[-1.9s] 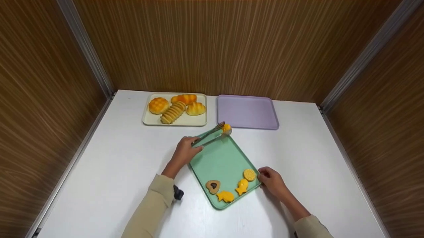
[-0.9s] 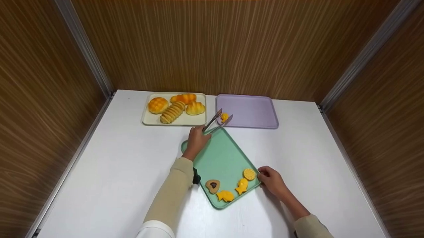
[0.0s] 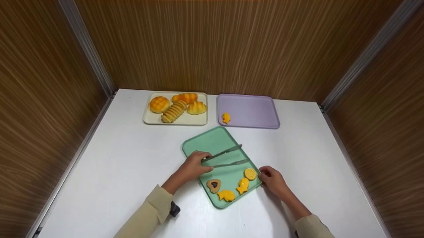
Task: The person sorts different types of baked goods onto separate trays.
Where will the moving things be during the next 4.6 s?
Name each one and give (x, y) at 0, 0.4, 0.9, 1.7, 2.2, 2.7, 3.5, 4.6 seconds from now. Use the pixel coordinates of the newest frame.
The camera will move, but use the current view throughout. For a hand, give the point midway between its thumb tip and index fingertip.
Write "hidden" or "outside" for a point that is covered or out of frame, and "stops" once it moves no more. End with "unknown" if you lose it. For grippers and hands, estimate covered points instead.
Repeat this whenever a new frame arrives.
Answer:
metal tongs: (223, 159) (225, 167) (228, 169) (227, 166) (229, 169) (229, 169) (229, 158) (228, 130)
round yellow cracker: (250, 174) (251, 175) (252, 176) (247, 170) (247, 169) (247, 169) (245, 155) (239, 124)
left hand: (217, 160) (219, 167) (222, 169) (220, 167) (222, 169) (222, 169) (222, 159) (224, 134)

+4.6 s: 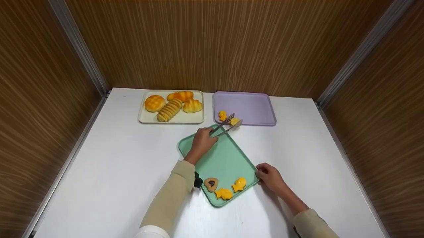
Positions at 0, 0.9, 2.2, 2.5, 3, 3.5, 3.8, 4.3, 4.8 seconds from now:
metal tongs: (225, 128) (227, 119) (227, 154) (224, 170) (220, 179) stops
yellow fish-shaped cookie: (239, 184) (239, 184) (239, 184) (239, 184) (240, 183) (237, 177) stops
left hand: (220, 132) (225, 124) (221, 157) (217, 173) (211, 181) (208, 177) stops

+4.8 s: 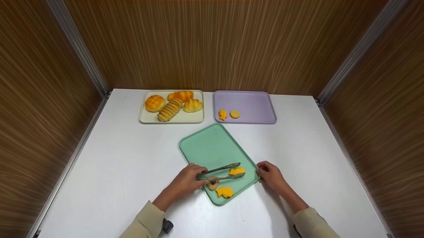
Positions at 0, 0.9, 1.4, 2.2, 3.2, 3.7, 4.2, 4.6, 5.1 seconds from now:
metal tongs: (219, 174) (219, 163) (222, 145) (232, 126) (239, 121) (236, 126) (229, 146) (218, 163) (208, 180)
yellow fish-shaped cookie: (237, 172) (237, 160) (239, 141) (244, 120) (246, 116) stops
left hand: (212, 175) (212, 167) (217, 149) (230, 132) (236, 125) (232, 130) (223, 149) (212, 166) (200, 182)

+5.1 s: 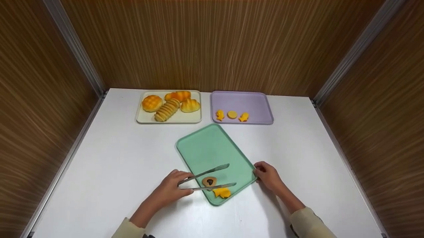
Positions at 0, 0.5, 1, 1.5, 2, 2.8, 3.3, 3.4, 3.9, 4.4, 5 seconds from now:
metal tongs: (206, 180) (198, 189) (201, 185) (198, 182) (200, 182) (204, 174) (203, 174) (203, 174) (204, 172) (207, 169) (209, 170)
yellow fish-shaped cookie: (223, 192) (222, 192) (221, 186) (220, 182) (220, 178) (219, 170) (218, 169) (218, 169) (220, 168) stops
brown heart-shaped cookie: (209, 182) (209, 182) (209, 182) (208, 179) (208, 178) (206, 172) stops
left hand: (198, 182) (189, 190) (193, 187) (191, 184) (192, 183) (197, 177) (196, 177) (196, 177) (197, 176) (200, 175) (202, 175)

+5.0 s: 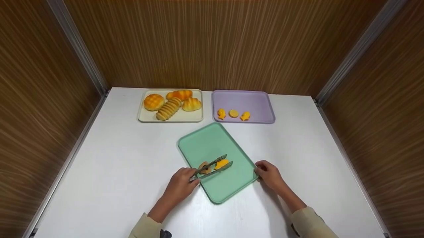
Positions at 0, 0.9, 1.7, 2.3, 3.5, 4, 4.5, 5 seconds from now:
metal tongs: (211, 169) (214, 158) (234, 132) (245, 124) (258, 118) (257, 126) (249, 140) (223, 151)
yellow fish-shaped cookie: (221, 164) (226, 153) (245, 127) (254, 120) (258, 117) stops
left hand: (203, 174) (208, 163) (231, 136) (244, 130) (254, 123) (251, 129) (241, 142) (215, 154)

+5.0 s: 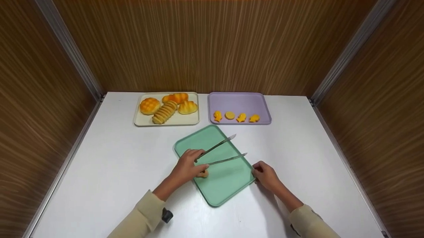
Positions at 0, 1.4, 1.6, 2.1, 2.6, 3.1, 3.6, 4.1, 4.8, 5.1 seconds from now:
metal tongs: (219, 153) (186, 177) (186, 176) (188, 174) (196, 166) (205, 150) (213, 135) (218, 131) (220, 120) (222, 120)
brown heart-shaped cookie: (203, 173) (203, 173) (202, 170) (204, 168) (211, 160) (217, 145) (225, 129) (228, 126) (228, 117) (229, 118)
left hand: (211, 157) (178, 181) (179, 181) (181, 180) (189, 170) (199, 155) (209, 138) (213, 135) (217, 126) (218, 125)

